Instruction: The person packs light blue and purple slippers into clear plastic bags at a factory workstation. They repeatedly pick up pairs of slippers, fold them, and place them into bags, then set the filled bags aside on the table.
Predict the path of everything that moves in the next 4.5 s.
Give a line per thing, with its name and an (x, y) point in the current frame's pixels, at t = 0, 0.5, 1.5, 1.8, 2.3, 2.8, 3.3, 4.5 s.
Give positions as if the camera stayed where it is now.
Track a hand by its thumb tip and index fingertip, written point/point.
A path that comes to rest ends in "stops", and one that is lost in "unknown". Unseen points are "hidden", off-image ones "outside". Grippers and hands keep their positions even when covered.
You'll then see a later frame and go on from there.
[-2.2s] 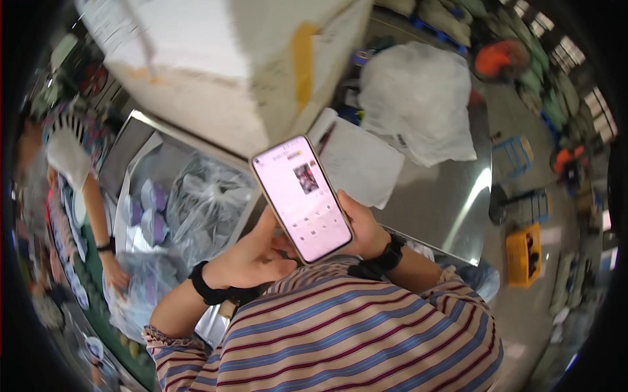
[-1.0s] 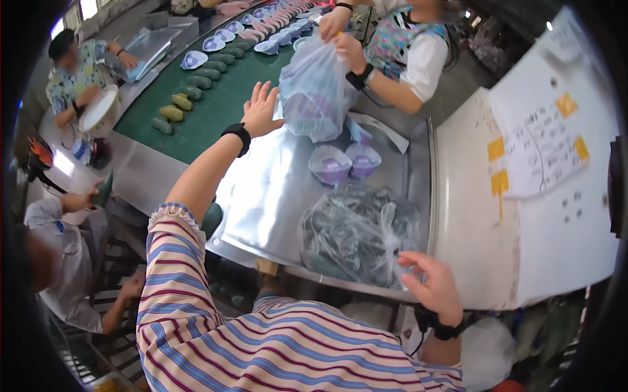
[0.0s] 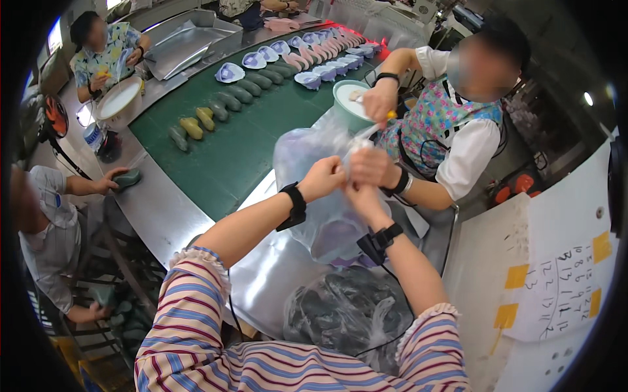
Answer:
clear plastic bag of shoe uppers: (324, 196) (305, 211) (250, 232) (258, 213) (269, 237) (268, 234) (267, 208) (278, 262)
left hand: (343, 172)/(340, 172) (308, 229)/(305, 225) (194, 229)/(193, 222) (251, 213)/(255, 190) (240, 289)/(240, 285) (214, 251)/(213, 230) (229, 211)/(225, 206) (245, 192)/(252, 183)
right hand: (336, 188)/(346, 174) (328, 199)/(332, 195) (360, 173)/(362, 174) (344, 190)/(343, 192) (311, 231)/(307, 222) (349, 240)/(352, 228) (331, 170)/(332, 169) (361, 246)/(352, 239)

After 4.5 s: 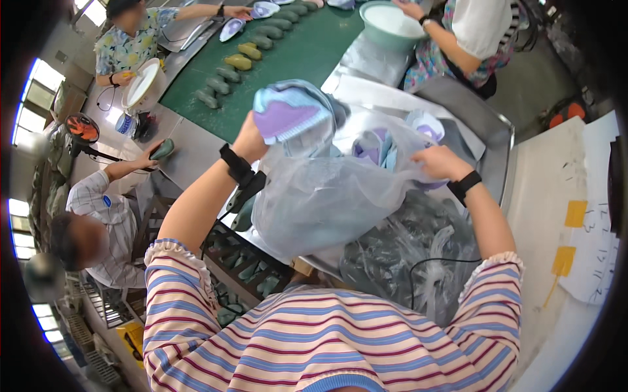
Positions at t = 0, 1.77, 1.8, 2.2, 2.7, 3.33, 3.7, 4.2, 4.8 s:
clear plastic bag of shoe uppers: (339, 191) (308, 187) (308, 187) (308, 187) (308, 187) (308, 187) (308, 187) (308, 187) (335, 168)
blue and purple shoe upper: hidden (307, 128) (313, 133) (292, 99) (303, 51) (316, 45) stops
blue and purple shoe upper: hidden hidden hidden hidden (269, 107) (268, 43) stops
blue and purple shoe upper: hidden hidden hidden hidden hidden (292, 71) (268, 97) (260, 83) (250, 66)
blue and purple shoe upper: (294, 116) (218, 96) (210, 95) (212, 80) (194, 98) (191, 118) (226, 119) (251, 72) (196, 52)
left hand: (291, 122)/(297, 111) (198, 111)/(208, 98) (191, 109)/(200, 97) (209, 103)/(216, 114) (186, 114)/(208, 104) (154, 147)/(172, 116) (199, 114)/(212, 110) (232, 69)/(235, 63) (303, 201)/(321, 184)
right hand: (425, 168)/(415, 161) (289, 151)/(291, 98) (295, 155)/(292, 99) (269, 104)/(272, 62) (230, 97)/(240, 71) (339, 80)/(308, 69) (293, 91)/(290, 81) (306, 86)/(312, 70) (368, 216)/(368, 204)

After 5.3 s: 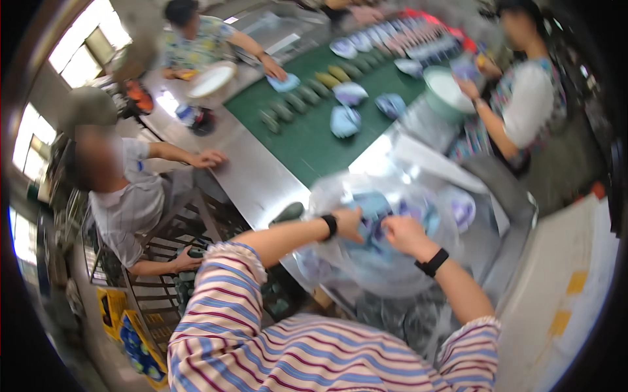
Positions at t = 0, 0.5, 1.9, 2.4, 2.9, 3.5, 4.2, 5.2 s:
blue and purple shoe upper: hidden hidden (322, 159) (319, 128) (325, 121) (332, 113) stops
blue and purple shoe upper: hidden (349, 222) (401, 183) (358, 131) stops
blue and purple shoe upper: hidden hidden hidden hidden hidden (344, 235) (391, 180) (385, 252)
left hand: (358, 243)/(353, 216) (347, 245)/(343, 216) (308, 179)/(308, 166) (333, 148)/(324, 132) (326, 251)/(337, 218) (341, 225)/(333, 224) (354, 222)/(365, 174) (276, 181)/(295, 186)
right hand: (382, 239)/(379, 226) (344, 218)/(356, 199) (431, 184)/(424, 176) (391, 128)/(397, 126) (363, 275)/(352, 264) (369, 279)/(368, 262) (397, 200)/(408, 176) (374, 243)/(365, 232)

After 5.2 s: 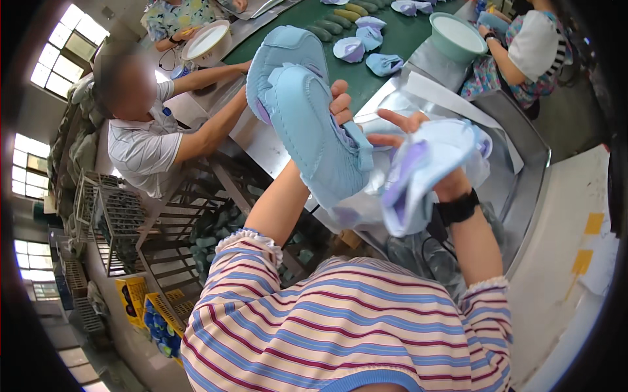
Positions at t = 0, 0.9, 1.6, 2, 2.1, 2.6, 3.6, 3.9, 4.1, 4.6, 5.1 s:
blue and purple shoe upper: (427, 171) hidden (403, 83) stops
blue and purple shoe upper: (286, 64) (345, 69) (349, 54) stops
blue and purple shoe upper: (319, 137) (397, 68) (321, 44) (259, 30) (259, 30) (259, 30) hidden hidden hidden hidden hidden
blue and purple shoe upper: hidden hidden hidden hidden hidden hidden hidden hidden (442, 166) (418, 76) (410, 77)
blue and purple shoe upper: hidden hidden hidden hidden hidden hidden hidden hidden (419, 155) (436, 115) (410, 109)
blue and purple shoe upper: hidden hidden hidden hidden hidden hidden hidden hidden hidden (428, 139) (404, 133)
left hand: (311, 88)/(332, 93) (346, 70)/(344, 74) (315, 54)/(301, 50) (391, 129)/(395, 131) (378, 168)/(382, 160) (409, 154)/(418, 132) (404, 144)/(420, 119) (402, 139)/(413, 123) (396, 138)/(415, 132) (430, 94)/(434, 84) (417, 95)/(416, 84)
right hand: (429, 137)/(415, 132) (417, 89)/(412, 86) (413, 124)/(409, 124) (414, 168)/(413, 165) (412, 171)/(410, 152) (411, 186)/(412, 163) (436, 147)/(439, 134) (437, 147)/(437, 136) (444, 159)/(445, 148) (468, 98)/(450, 73) (428, 109)/(441, 80)

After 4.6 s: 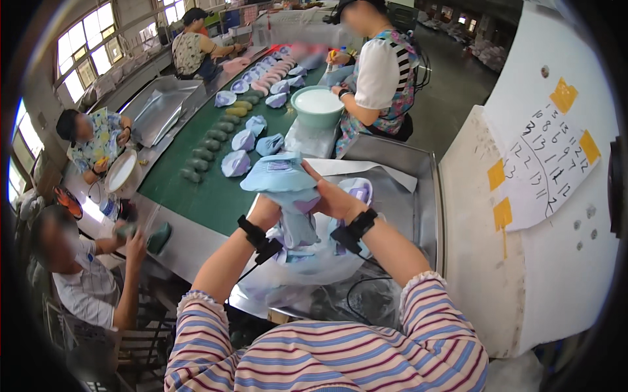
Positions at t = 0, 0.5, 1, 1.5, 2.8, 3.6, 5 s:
clear plastic bag of shoe uppers: (309, 250) (309, 250) (309, 250) (309, 250) (309, 250) (307, 244) (293, 259)
blue and purple shoe upper: (281, 176) (270, 182) (262, 190) (259, 170) (230, 186) stops
blue and purple shoe upper: (297, 208) (279, 214) (259, 221) (192, 193) (164, 154) (157, 169) (157, 169)
blue and purple shoe upper: (297, 230) (274, 234) (249, 238) (200, 210) (145, 170) (167, 174) hidden
blue and purple shoe upper: hidden hidden hidden hidden (274, 218) (287, 216) (226, 228)
left hand: (290, 191)/(292, 180) (268, 203)/(273, 189) (241, 206)/(248, 190) (178, 204)/(175, 194) (160, 163)/(160, 161) (276, 225)/(279, 223) (243, 214)/(244, 208)
right hand: (316, 182)/(303, 163) (285, 208)/(292, 177) (277, 190)/(273, 171) (265, 172)/(274, 156) (289, 229)/(283, 220) (321, 251)/(316, 239) (323, 190)/(309, 191)

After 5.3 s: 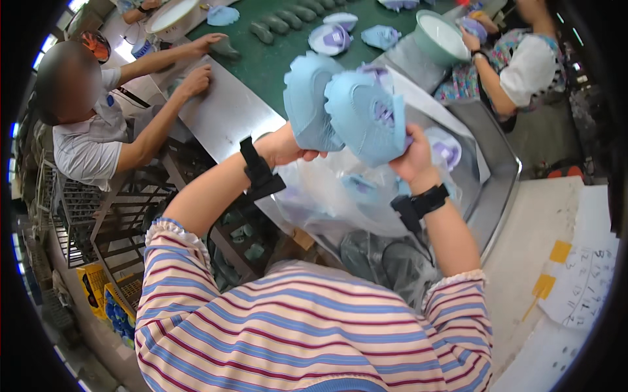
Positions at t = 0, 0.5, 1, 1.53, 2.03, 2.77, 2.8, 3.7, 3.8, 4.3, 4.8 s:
clear plastic bag of shoe uppers: (358, 186) (358, 186) (358, 186) (374, 170) (367, 158) stops
blue and purple shoe upper: (312, 102) (308, 77) (296, 80) (296, 80) (296, 80) (296, 80) (296, 80) (296, 80) (296, 80) hidden hidden
blue and purple shoe upper: (366, 116) (361, 100) outside (247, 4) stops
blue and purple shoe upper: hidden hidden hidden hidden (299, 181) (330, 99) (336, 94) (359, 66) (348, 54) (307, 16) (291, 39)
blue and purple shoe upper: hidden hidden hidden (351, 204) (332, 213) (409, 124) (408, 125) (384, 94) (363, 103) (338, 53) (348, 64)
blue and purple shoe upper: hidden hidden hidden (365, 175) (355, 173) (436, 116) (437, 118) (397, 122) (383, 113) (399, 140) (339, 124)
left hand: (328, 125)/(332, 132) (321, 90)/(334, 95) (307, 34)/(311, 34) (328, 206)/(353, 171) (294, 220)/(299, 205) (316, 110)/(319, 106) (323, 112)/(327, 108) (358, 75)/(348, 71) (350, 67)/(339, 59) (306, 44)/(308, 39) (285, 63)/(314, 58)
right hand: (405, 123)/(386, 116) (386, 113)/(376, 107) (386, 168)/(378, 161) (384, 238)/(381, 239) (359, 212)/(329, 197) (429, 137)/(429, 120) (430, 139)/(432, 120) (350, 114)/(354, 82) (381, 99)/(397, 66) (408, 122)/(418, 91) (371, 116)/(376, 107)

